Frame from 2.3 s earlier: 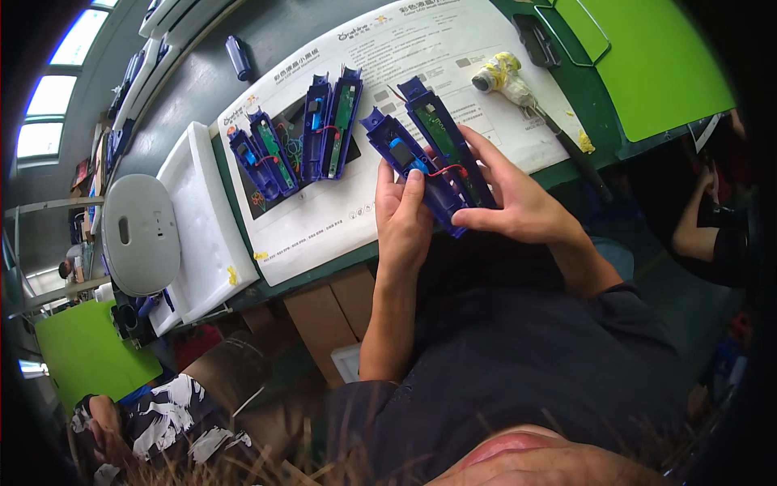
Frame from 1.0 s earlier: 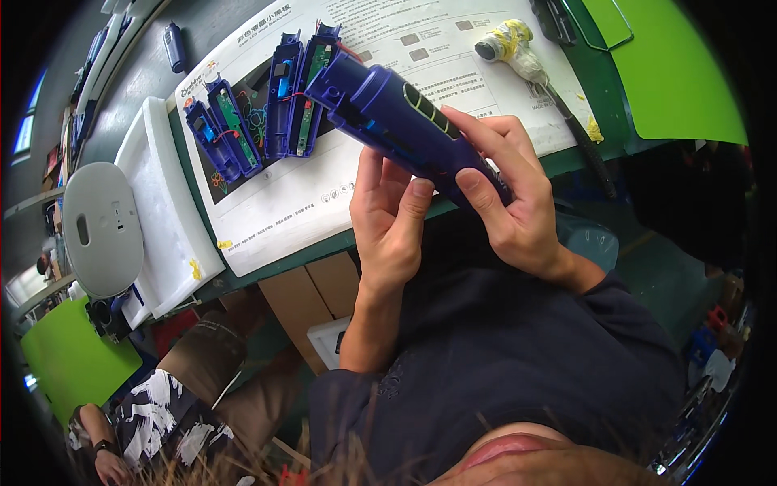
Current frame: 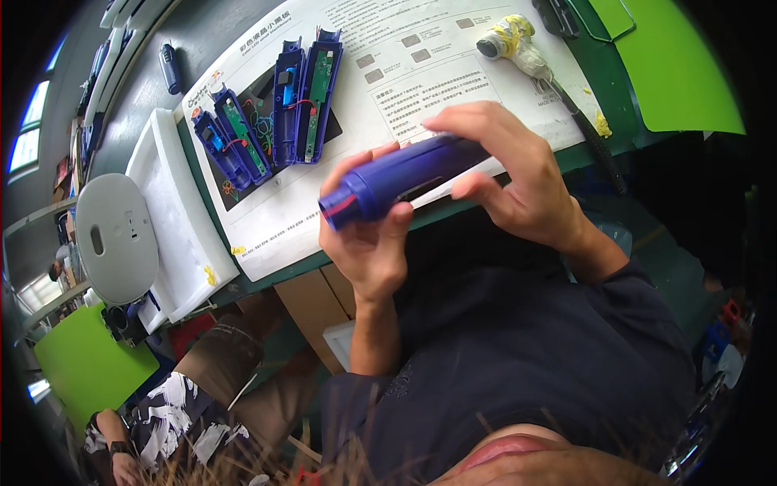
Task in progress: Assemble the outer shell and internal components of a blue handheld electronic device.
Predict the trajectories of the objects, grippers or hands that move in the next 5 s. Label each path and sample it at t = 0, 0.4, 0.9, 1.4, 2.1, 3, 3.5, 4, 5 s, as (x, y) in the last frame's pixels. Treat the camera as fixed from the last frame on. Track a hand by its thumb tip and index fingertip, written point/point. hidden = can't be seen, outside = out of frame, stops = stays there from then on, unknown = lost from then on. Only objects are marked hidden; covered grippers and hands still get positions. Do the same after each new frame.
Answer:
blue handheld device shell with circuit board: (407, 174) (455, 205) (442, 115) (447, 173) (449, 138) (434, 141) (322, 43) outside outside
blue handheld device shell with circuit board: (303, 101) (303, 101) (303, 101) (303, 101) (303, 101) (303, 101) (303, 101) (310, 98) (384, 144)
left hand: (413, 201)/(358, 149) (476, 225)/(419, 180) (490, 247)/(388, 165) (438, 206)/(385, 177) (410, 213)/(368, 190) (383, 193)/(422, 175) (315, 127)/(278, 116) (328, 107)/(290, 97) (405, 141)/(365, 110)
right hand: (441, 177)/(435, 139) (446, 142)/(450, 158) (435, 134)/(415, 123) (416, 158)/(441, 147) (514, 78)/(488, 57) (438, 143)/(444, 77) outside (337, 29)/(340, 3) (440, 171)/(439, 137)

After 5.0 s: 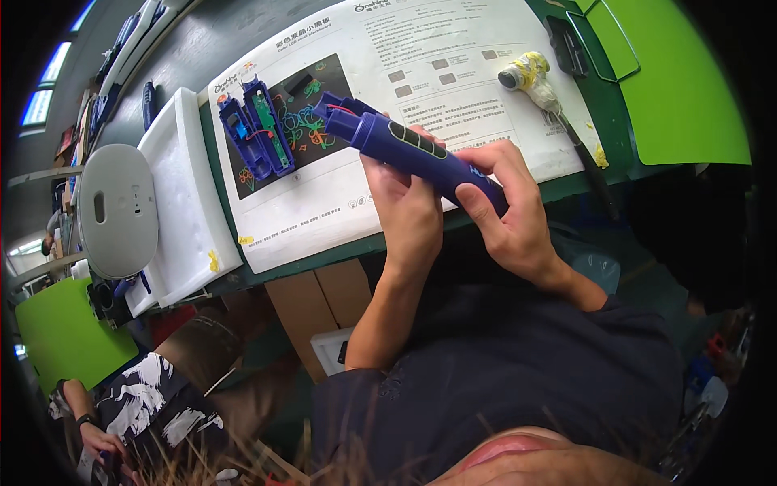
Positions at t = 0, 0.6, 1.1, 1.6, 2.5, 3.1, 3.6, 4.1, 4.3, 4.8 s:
blue handheld device shell with circuit board: (413, 152) (424, 138) (416, 144) (417, 163) (434, 144) (441, 180) (443, 157) (458, 148) (442, 158) (393, 61)
left hand: (430, 152)/(396, 120) (440, 185)/(421, 130) (442, 188)/(417, 137) (407, 189)/(382, 126) (484, 232)/(393, 197) (446, 206)/(403, 174) (430, 207)/(389, 187) (400, 205)/(397, 191) (389, 195)/(421, 192) (394, 177)/(416, 165)
right hand: (461, 180)/(460, 152) (469, 181)/(476, 148) (454, 193)/(465, 161) (451, 197)/(464, 157) (472, 126)/(437, 131) (440, 154)/(454, 156) (475, 119)/(481, 94) (510, 102)/(478, 85) (486, 111)/(467, 85) (359, 54)/(388, 10)

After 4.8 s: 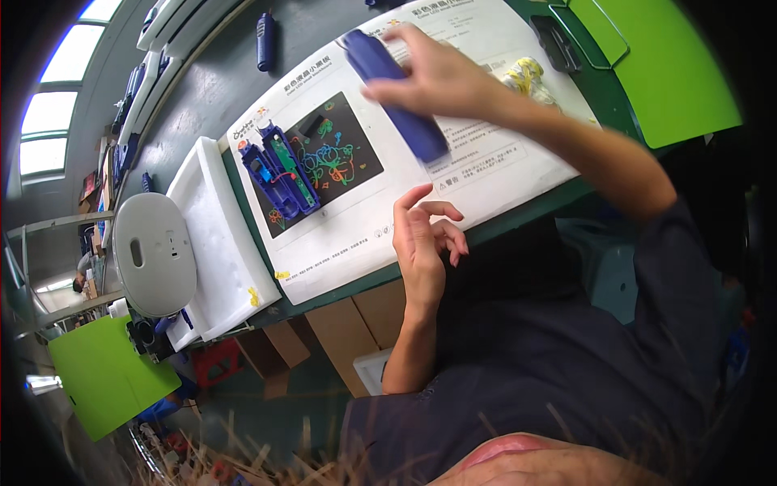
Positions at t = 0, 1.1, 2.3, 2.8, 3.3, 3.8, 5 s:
blue handheld device shell with circuit board: (395, 97) (256, 70) stops
blue handheld device shell with circuit board: hidden (337, 19) (450, 180) (472, 185) (470, 193) (470, 216) (486, 144)
left hand: (413, 207)/(433, 191) (404, 197)/(404, 172) (472, 193)/(449, 165) (465, 226)/(454, 178) (479, 228)/(456, 184) (458, 240)/(429, 189) (528, 279)/(432, 189)
right hand: (363, 93)/(383, 42) (352, 20)/(357, 20) (497, 217)/(484, 172) (508, 216)/(494, 168) (495, 231)/(482, 180) (495, 245)/(471, 197) (469, 187)/(460, 153)

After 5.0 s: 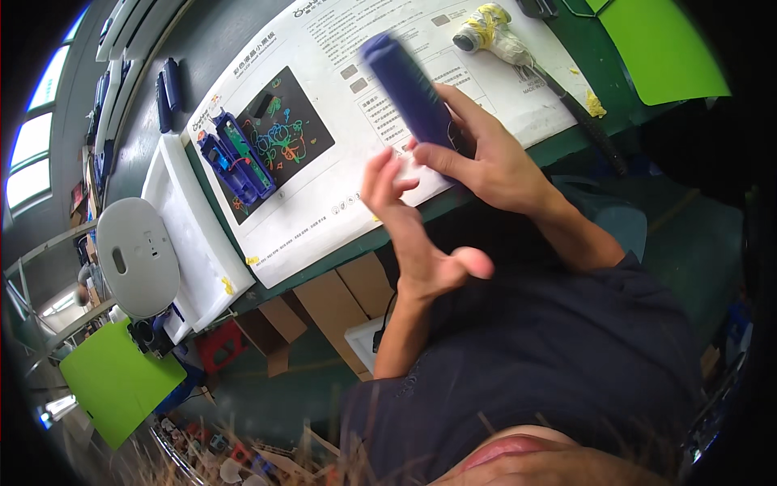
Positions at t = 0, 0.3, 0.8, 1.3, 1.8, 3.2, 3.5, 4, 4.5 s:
blue handheld device shell with circuit board: (238, 159) (238, 159) (238, 159) (238, 159) (238, 159) (246, 154) (247, 162) (398, 163) (376, 165)
blue handheld device shell with circuit board: (416, 103) (402, 172) (401, 178) (408, 203) (406, 159) outside outside stops
left hand: (494, 255)/(377, 160) (412, 194)/(366, 161) (410, 210)/(361, 184) (448, 213)/(394, 198) (392, 224)/(355, 198) (258, 148)/(220, 162) (276, 158)/(251, 153) (396, 188)/(373, 144) (421, 190)/(360, 151)
right hand: (418, 153)/(408, 115) (395, 174)/(406, 144) (411, 97)/(411, 144) (390, 144)/(419, 158) (481, 53)/(439, 65) outside (345, 49)/(350, 31) (433, 180)/(439, 155) (426, 197)/(422, 149)

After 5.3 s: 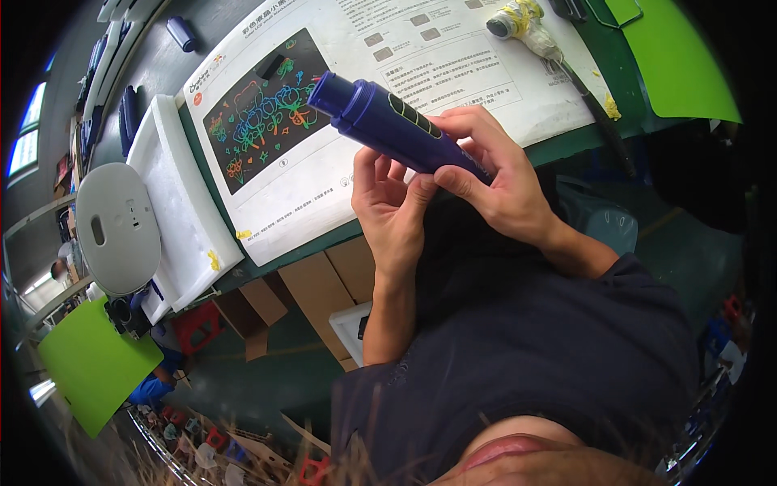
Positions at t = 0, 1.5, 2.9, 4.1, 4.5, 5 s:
blue handheld device shell with circuit board: (401, 131) (431, 135) (392, 129) outside outside outside
left hand: (432, 173)/(394, 126) (476, 201)/(390, 190) (368, 189)/(332, 178) (473, 413)/(483, 436) (483, 375)/(482, 368) (312, 22)/(314, 13)
right hand: (433, 176)/(428, 127) (475, 80)/(410, 97) (458, 42)/(428, 50) outside outside outside

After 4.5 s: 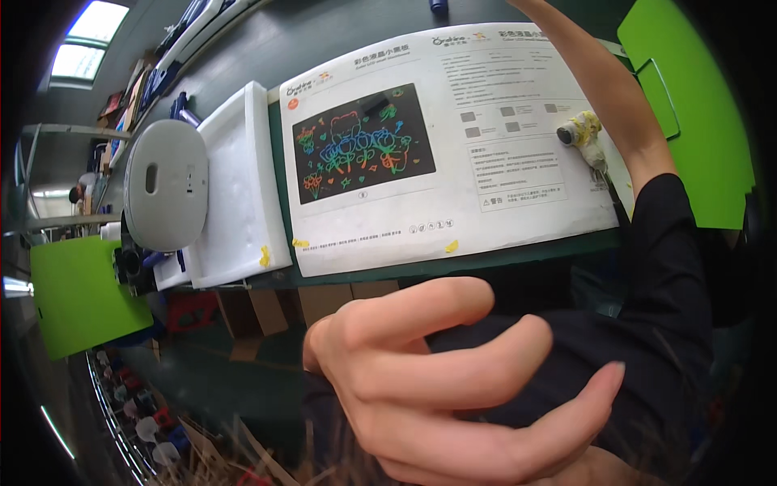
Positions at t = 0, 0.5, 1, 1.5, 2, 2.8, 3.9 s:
left hand: (525, 361)/(537, 337) (405, 88)/(408, 81) (405, 97)/(409, 92) (411, 98)/(416, 93) (510, 380)/(577, 333) (378, 452)/(469, 460) (441, 322)/(515, 253)
right hand: outside (515, 57)/(517, 62) (571, 56)/(566, 91) (542, 55)/(538, 77) (505, 57)/(504, 76) (492, 72)/(488, 78) (500, 76)/(496, 83)

